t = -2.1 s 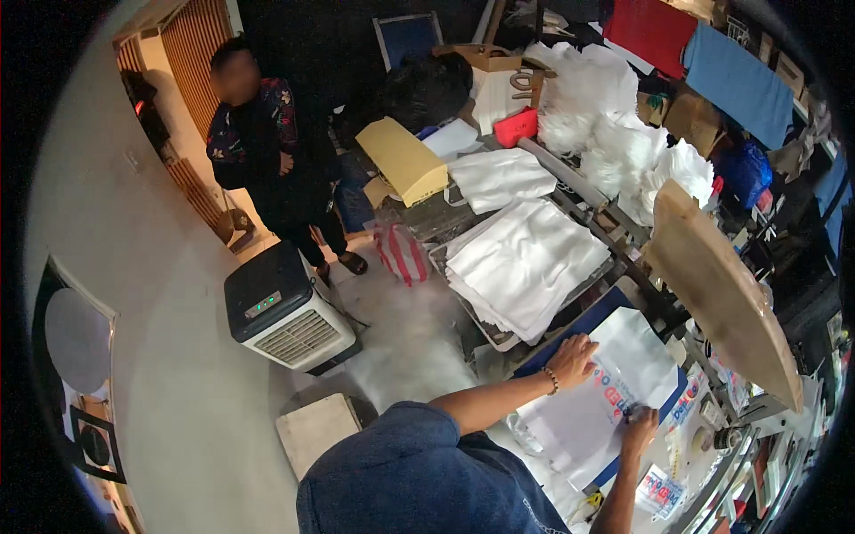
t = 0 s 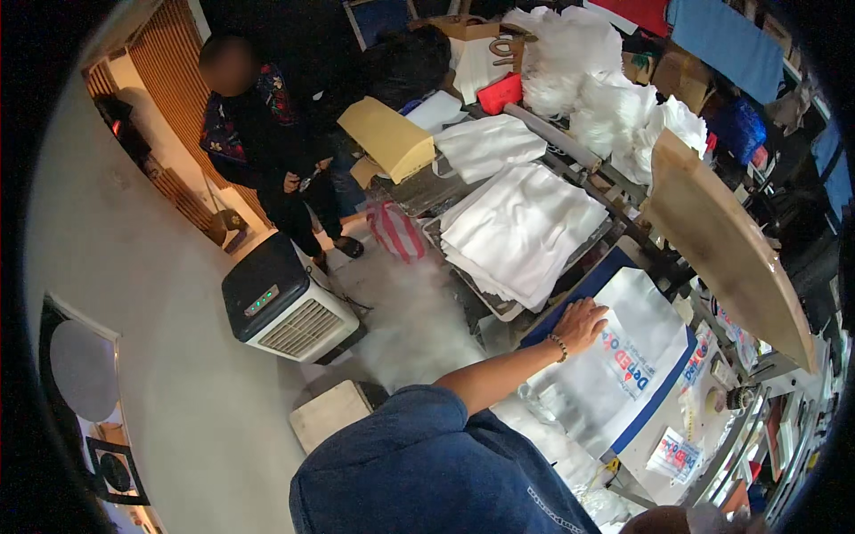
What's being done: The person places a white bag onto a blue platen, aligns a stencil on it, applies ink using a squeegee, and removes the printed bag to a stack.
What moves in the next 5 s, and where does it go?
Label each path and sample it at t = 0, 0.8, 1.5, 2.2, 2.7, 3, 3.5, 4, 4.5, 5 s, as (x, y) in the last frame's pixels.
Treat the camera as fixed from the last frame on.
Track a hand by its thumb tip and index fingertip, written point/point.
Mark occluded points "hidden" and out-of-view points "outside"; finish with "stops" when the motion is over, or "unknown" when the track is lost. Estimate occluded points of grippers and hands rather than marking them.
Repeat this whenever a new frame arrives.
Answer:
white tote bag: (615, 360) (615, 360) (615, 360) (620, 371) (615, 371) (616, 485) outside outside outside outside
crumpled white cloth: hidden (603, 434) (599, 436) (602, 437) (583, 439) (566, 512) outside (436, 528) outside (535, 518)
left hand: (605, 321)/(606, 308) (605, 359)/(601, 358) (619, 388)/(617, 388) (535, 462)/(546, 465) (612, 313)/(620, 295) (633, 421)/(651, 413) (545, 525)/(557, 532) (540, 470)/(550, 465) (538, 476)/(547, 467) (535, 239)/(527, 229)
right hand: (711, 512)/(731, 495) (607, 425)/(618, 426) (605, 429)/(619, 427) (625, 399)/(634, 409) (611, 434)/(617, 435) (591, 516)/(597, 515) outside outside outside (559, 508)/(555, 508)

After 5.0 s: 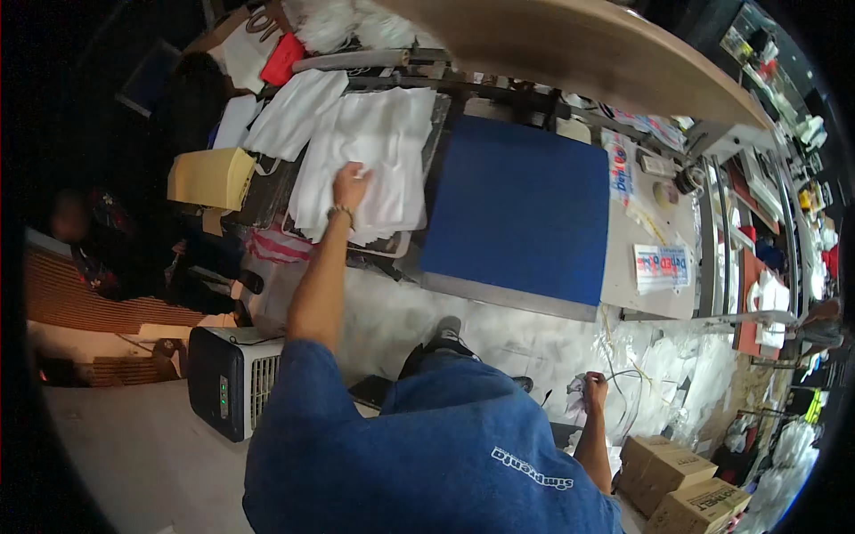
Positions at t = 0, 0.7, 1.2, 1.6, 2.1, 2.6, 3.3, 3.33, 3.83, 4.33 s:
white tote bag: (367, 160) (381, 162) (357, 169) (486, 269) (525, 219) stops
crumpled white cloth: (577, 394) (599, 345) (596, 335) (634, 315) (632, 307) (646, 287) (532, 277) (532, 276) (566, 278) (653, 288)
clear logo transfer film: (661, 267) (661, 267) (661, 267) (661, 267) (664, 264) (666, 262) (530, 213) stops
clear logo transfer film: hidden hidden hidden hidden hidden hidden hidden hidden (532, 228) (628, 245)
left hand: (376, 167)/(364, 162) (323, 156)/(312, 152) (289, 200)/(286, 196) (399, 240)/(387, 223) (463, 183)/(458, 184) (487, 194)/(465, 174) (484, 192)/(476, 179) (485, 193)/(477, 180) (480, 192)/(474, 183) (479, 195)/(470, 188)
right hand: (590, 372)/(587, 374) (614, 312)/(610, 312) (603, 301)/(608, 301) (631, 279)/(646, 276) (642, 270)/(642, 272) (650, 251)/(654, 247) (529, 246)/(544, 222) (530, 247)/(545, 222) (577, 237)/(592, 236) (667, 252)/(671, 257)

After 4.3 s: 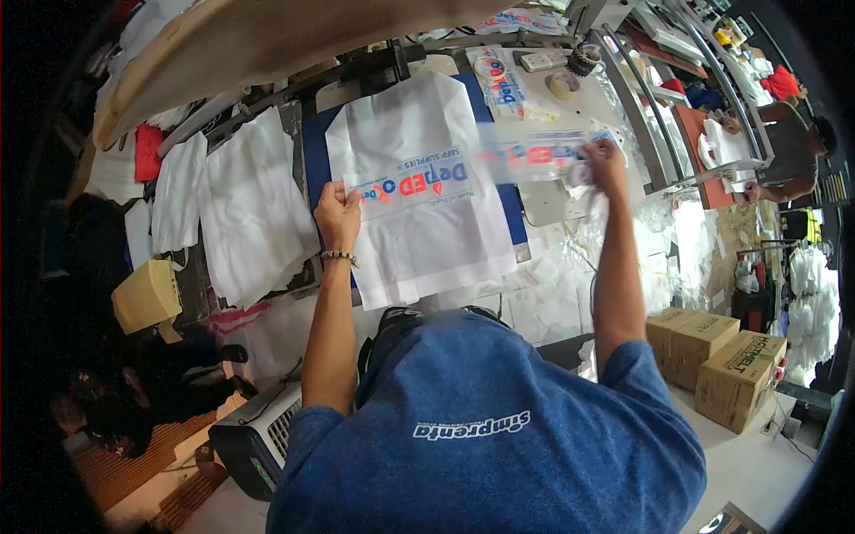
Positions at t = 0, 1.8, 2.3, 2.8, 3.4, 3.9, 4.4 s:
crumpled white cloth: (585, 184) (457, 255) (507, 346) (453, 288) (429, 278) (440, 273) (468, 258)
clear logo transfer film: (537, 154) (587, 164) stops
heat press upper plate with handle: (287, 47) hidden (399, 173) stops
right hand: (584, 141)/(592, 144) (441, 239)/(449, 223) (482, 309)/(473, 323) (419, 298)/(422, 280) (412, 289)/(426, 266) (422, 281)/(433, 263) (449, 256)/(458, 250)

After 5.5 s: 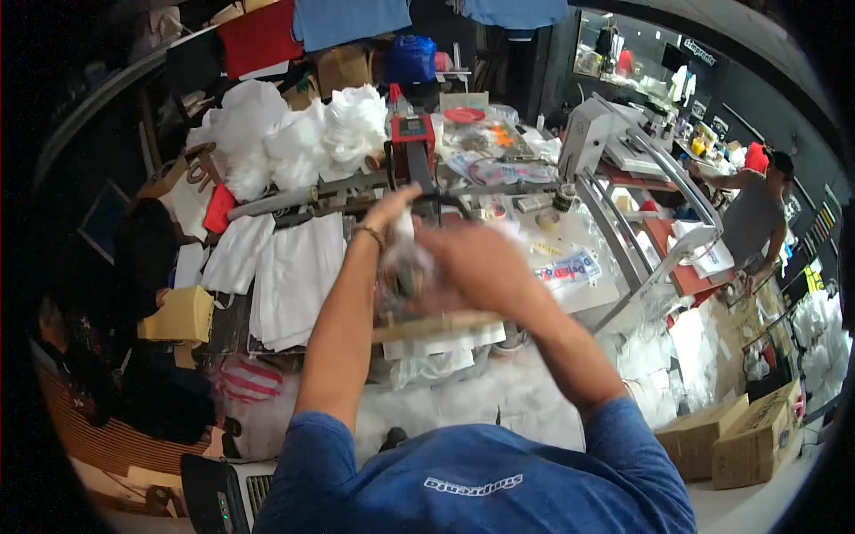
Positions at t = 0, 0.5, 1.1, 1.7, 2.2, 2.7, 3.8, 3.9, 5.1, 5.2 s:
crumpled white cloth: (407, 267) (390, 191) (376, 124) (468, 250) (433, 251) (427, 264) (450, 260) (454, 262) (464, 278) (482, 269)
heat press upper plate with handle: (434, 274) (422, 217) (407, 141) stops
left hand: (402, 192)/(394, 196) (413, 399)/(409, 395) (381, 470)/(376, 470) (375, 478)/(372, 481) (374, 472)/(374, 475) (392, 474)/(393, 478) (386, 470)/(389, 472) (387, 470)/(390, 472) (365, 480)/(363, 481) (351, 466)/(351, 468)

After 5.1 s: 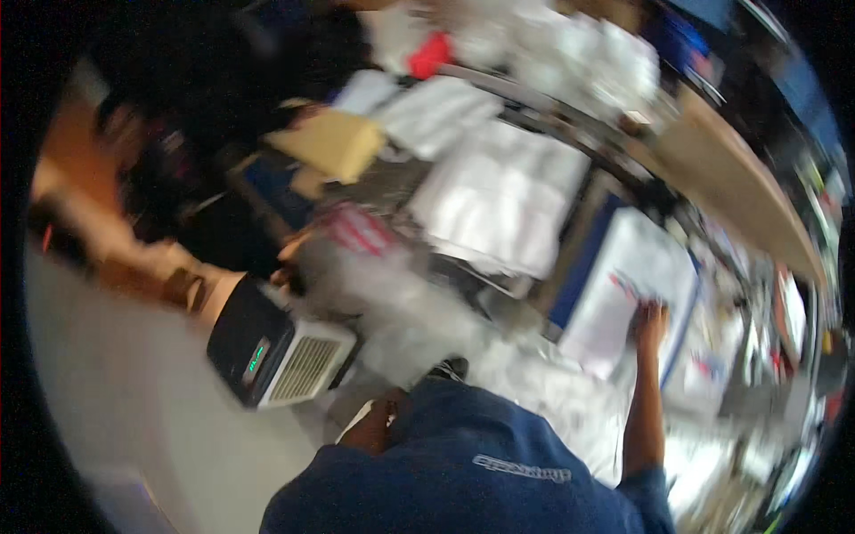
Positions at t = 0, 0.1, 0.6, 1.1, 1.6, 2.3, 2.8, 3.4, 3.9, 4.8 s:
crumpled white cloth: (649, 312) (666, 317) (654, 307) (633, 291) (640, 303) (666, 309) (673, 322) (673, 321) (662, 340) (607, 273)
left hand: (412, 392)/(408, 390) (412, 374)/(410, 374) (450, 358)/(447, 352) (394, 387)/(387, 390) (420, 370)/(417, 374) (411, 357)/(412, 357) (402, 357)/(402, 361) (405, 359)/(404, 358) (433, 347)/(430, 348) (590, 276)/(592, 275)
right hand: (644, 311)/(650, 303) (660, 312)/(664, 311) (649, 294)/(660, 292) (630, 290)/(634, 290) (643, 297)/(647, 295) (653, 302)/(659, 300) (670, 304)/(672, 309) (662, 311)/(668, 308) (659, 325)/(660, 326) (608, 270)/(608, 268)

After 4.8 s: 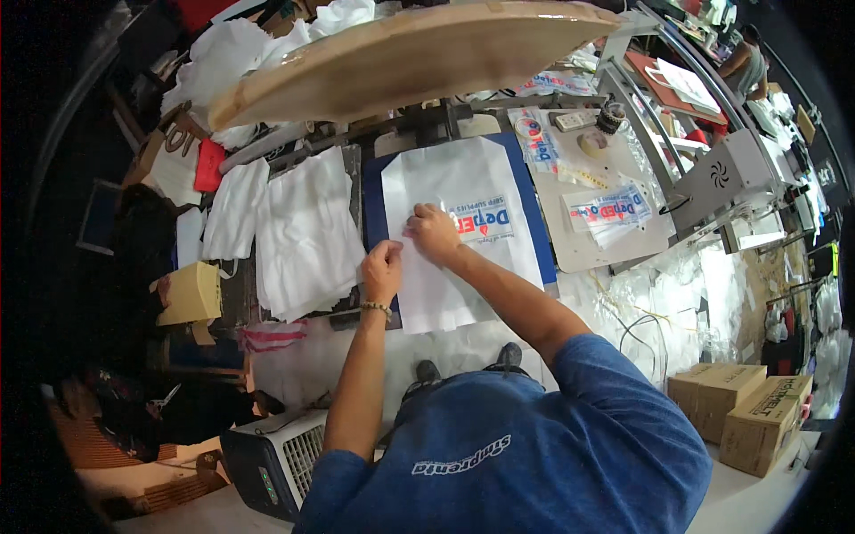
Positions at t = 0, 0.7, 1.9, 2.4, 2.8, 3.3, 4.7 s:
white tote bag: (458, 234) (458, 234) (458, 234) (458, 234) (458, 234) (458, 234) (481, 240)
crumpled white cloth: (418, 224) (516, 202) (535, 251) (534, 249) (532, 250) (530, 249) (542, 266)
clear logo transfer film: (462, 222) (458, 219) (471, 225) (473, 226) (479, 228) (489, 241) hidden
left hand: (398, 244)/(400, 241) (404, 230)/(393, 220) (446, 256)/(445, 259) (458, 267)/(454, 268) (460, 267)/(457, 270) (483, 287)/(479, 289) (394, 405)/(394, 402)
right hand: (417, 221)/(416, 219) (505, 201)/(509, 197) (522, 252)/(533, 232) (523, 251)/(535, 231) (521, 251)/(532, 230) (521, 249)/(530, 230) (536, 245)/(540, 243)

